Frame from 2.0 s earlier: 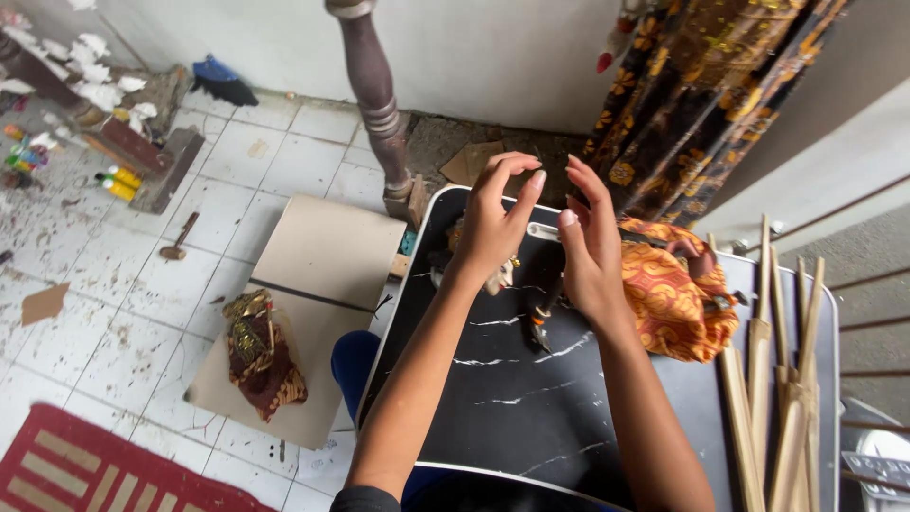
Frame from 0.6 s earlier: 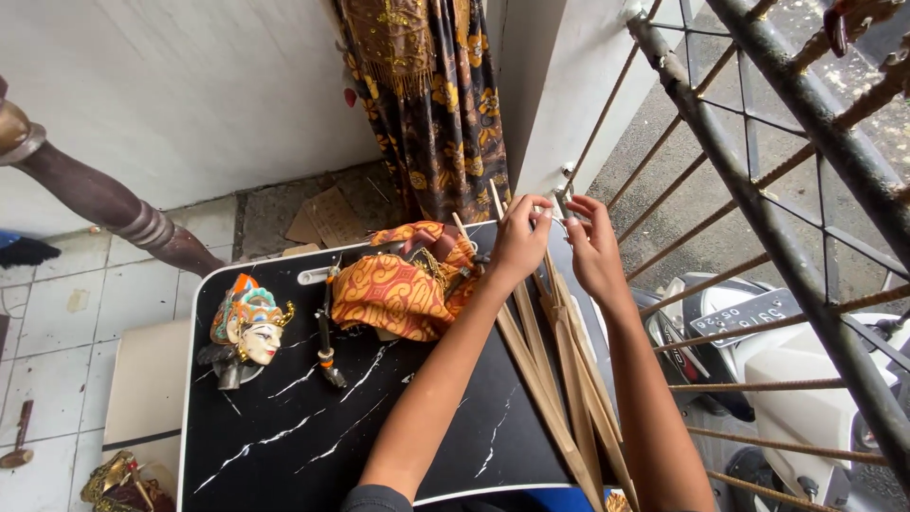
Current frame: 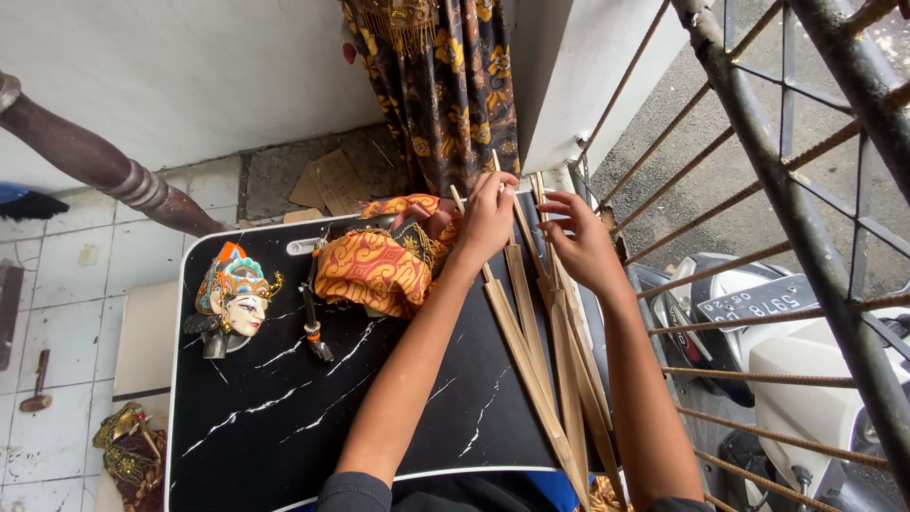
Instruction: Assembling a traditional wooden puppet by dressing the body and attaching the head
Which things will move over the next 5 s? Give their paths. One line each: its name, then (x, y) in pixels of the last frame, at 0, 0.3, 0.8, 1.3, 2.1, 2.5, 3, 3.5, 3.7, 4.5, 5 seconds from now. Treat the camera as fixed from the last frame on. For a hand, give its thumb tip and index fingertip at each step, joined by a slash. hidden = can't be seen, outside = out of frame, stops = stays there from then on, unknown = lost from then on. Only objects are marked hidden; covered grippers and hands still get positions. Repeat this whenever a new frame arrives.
long tapered wooden rod: (582, 356) (582, 356) (582, 356) (582, 356) (574, 369) (573, 364) (564, 318) (384, 296) (326, 312) (264, 343) (245, 376)
left hand: (508, 190)/(516, 183) (511, 191)/(519, 184) (518, 202)/(527, 194) (521, 209)/(529, 202) (533, 220)/(538, 211) (530, 211)/(536, 202) (489, 174)/(494, 167) (274, 201)/(280, 191) (240, 224)/(243, 212) (159, 269)/(159, 261) (177, 259)/(179, 248)
right hand: (548, 226)/(544, 193) (552, 232)/(546, 201) (558, 239)/(550, 219) (553, 271)/(548, 255) (544, 292)/(550, 288) (549, 286)/(557, 280) (550, 234)/(538, 223) (357, 233)/(360, 227) (293, 250)/(296, 243) (231, 291)/(235, 250) (251, 284)/(244, 255)

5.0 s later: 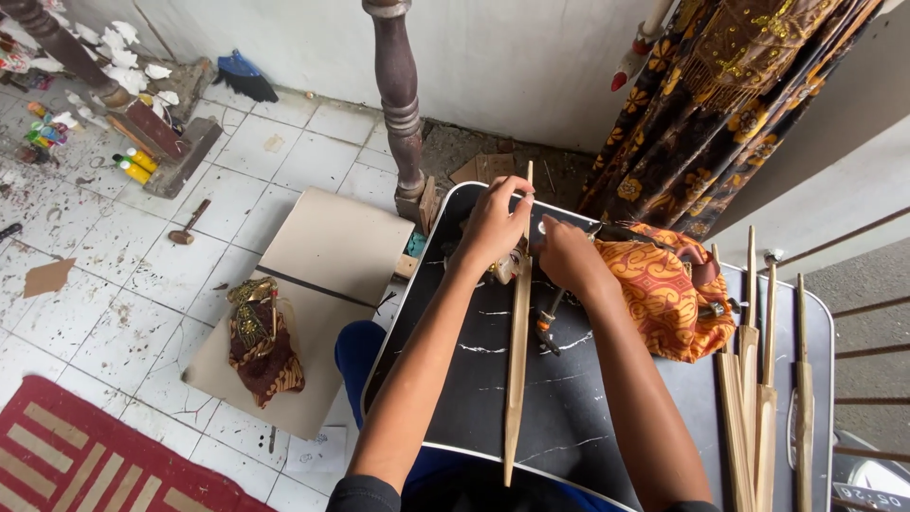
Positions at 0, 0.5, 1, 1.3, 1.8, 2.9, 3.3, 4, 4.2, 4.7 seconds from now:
long tapered wooden rod: (519, 324) (524, 323) (520, 322) (520, 329) (541, 314) (679, 403) (662, 403) (643, 385) (630, 364) (618, 352)
puppet body in orange batik cloth: (664, 293) (664, 293) (664, 293) (664, 293) (664, 293) (688, 261) (690, 206) (685, 195) (688, 207) (685, 233)
left hand: (528, 201)/(531, 192) (548, 204)/(550, 194) (523, 200)/(519, 191) (541, 208)/(541, 199) (533, 201)/(533, 189) (667, 251)/(676, 219) (672, 187)/(670, 152) (666, 171)/(672, 137) (668, 187)/(678, 156) (663, 212)/(681, 188)
right hand: (543, 248)/(541, 221) (560, 258)/(550, 231) (525, 222)/(538, 215) (527, 219)/(537, 220) (542, 223)/(548, 217) (692, 326)/(678, 312) (669, 327)/(662, 328) (653, 294)/(643, 298) (632, 267)/(633, 280) (638, 318)/(636, 319)

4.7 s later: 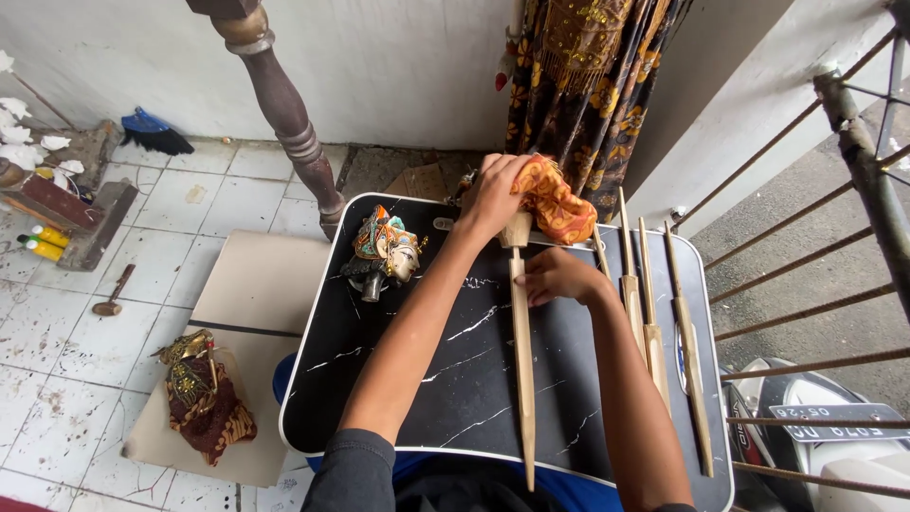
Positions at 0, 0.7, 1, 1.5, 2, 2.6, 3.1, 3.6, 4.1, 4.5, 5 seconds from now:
puppet body in orange batik cloth: (545, 199) (531, 215) (529, 224) (520, 232) (522, 239) (516, 234) stops
painted puppet head with crown: (387, 247) (387, 247) (387, 247) (387, 247) (387, 247) (387, 247) (378, 251) (383, 243) (402, 176) (510, 103) (516, 118)
left hand: (523, 184)/(531, 160) (523, 230)/(535, 192) (514, 249)/(537, 214) (514, 200)/(503, 208) (501, 219)/(507, 209) (419, 186)/(422, 183) (376, 243)/(362, 218) (396, 283)/(375, 208) (414, 196)/(396, 142) (514, 115)/(488, 79) (516, 134)/(510, 95)
right hand: (519, 283)/(521, 284) (550, 265)/(554, 271) (545, 230)/(563, 190) (536, 252)/(552, 233) (537, 243)/(551, 233) (441, 204)/(442, 179) (380, 217)/(379, 210) (385, 227)/(391, 216) (428, 190)/(426, 147) (523, 138)/(536, 90) (514, 144)/(535, 102)

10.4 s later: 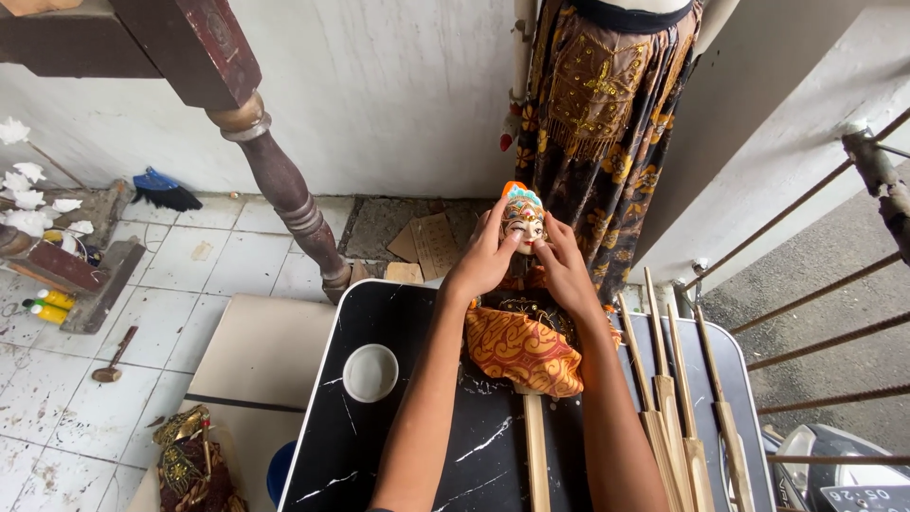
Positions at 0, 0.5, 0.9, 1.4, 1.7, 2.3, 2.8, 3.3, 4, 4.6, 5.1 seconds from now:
painted puppet head with crown: (522, 220) (524, 225) (525, 231) (531, 232) (532, 230) (524, 237) (524, 239) (528, 236) (520, 245) stops
left hand: (518, 233)/(509, 196) (523, 237)/(508, 199) (526, 237)/(511, 202) (533, 244)/(518, 211) (538, 242)/(519, 211) (519, 242)/(504, 231) (521, 247)/(507, 244) (514, 228)/(501, 216) (528, 242)/(509, 219) (535, 247)/(525, 224) (530, 245)/(525, 228)
right hand: (537, 242)/(545, 211) (526, 242)/(545, 224) (534, 242)/(555, 228) (525, 244)/(551, 222) (535, 240)/(550, 226) (520, 255)/(531, 208) (530, 243)/(531, 214) (537, 239)/(540, 221) (516, 260)/(522, 222) (525, 253)/(532, 227) (530, 244)/(528, 217)

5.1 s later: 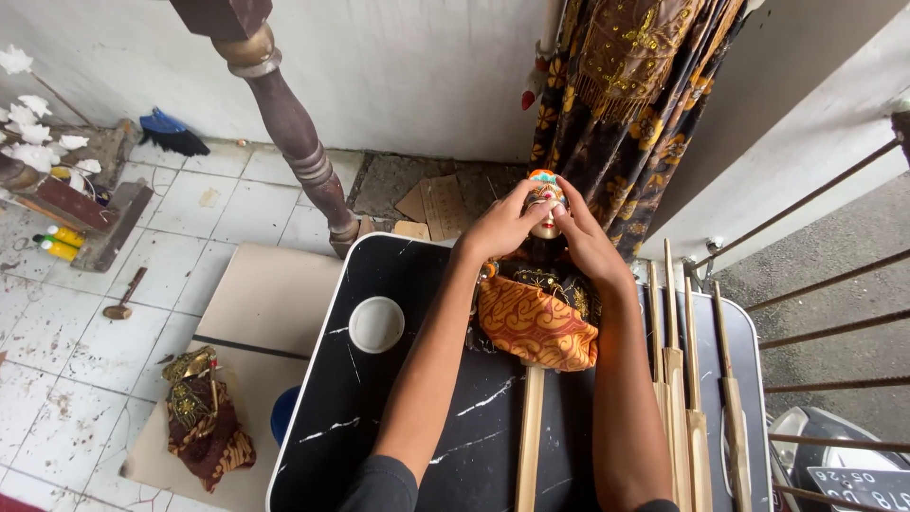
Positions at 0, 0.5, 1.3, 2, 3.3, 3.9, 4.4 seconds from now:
long tapered wooden rod: (533, 404) (533, 404) (533, 404) (523, 428) (526, 413) (538, 425) (523, 372)
puppet body in orange batik cloth: (537, 314) (537, 314) (549, 307) (546, 305) (528, 266) (536, 266) (541, 237)
painted puppet head with crown: (545, 205) (547, 211) (544, 205) (535, 200) (503, 141) (517, 133) (540, 95)
left hand: (550, 204)/(546, 186) (555, 212)/(549, 194) (573, 230)/(540, 201) (554, 228)/(527, 192) (528, 163)/(495, 132) (521, 110)/(493, 86) (561, 74)/(519, 46)
right hand: (552, 201)/(551, 173) (559, 214)/(556, 192) (544, 356)/(560, 380) (502, 394)/(518, 412) (520, 342)/(519, 366) (533, 346)/(523, 362) (515, 294)/(523, 315)

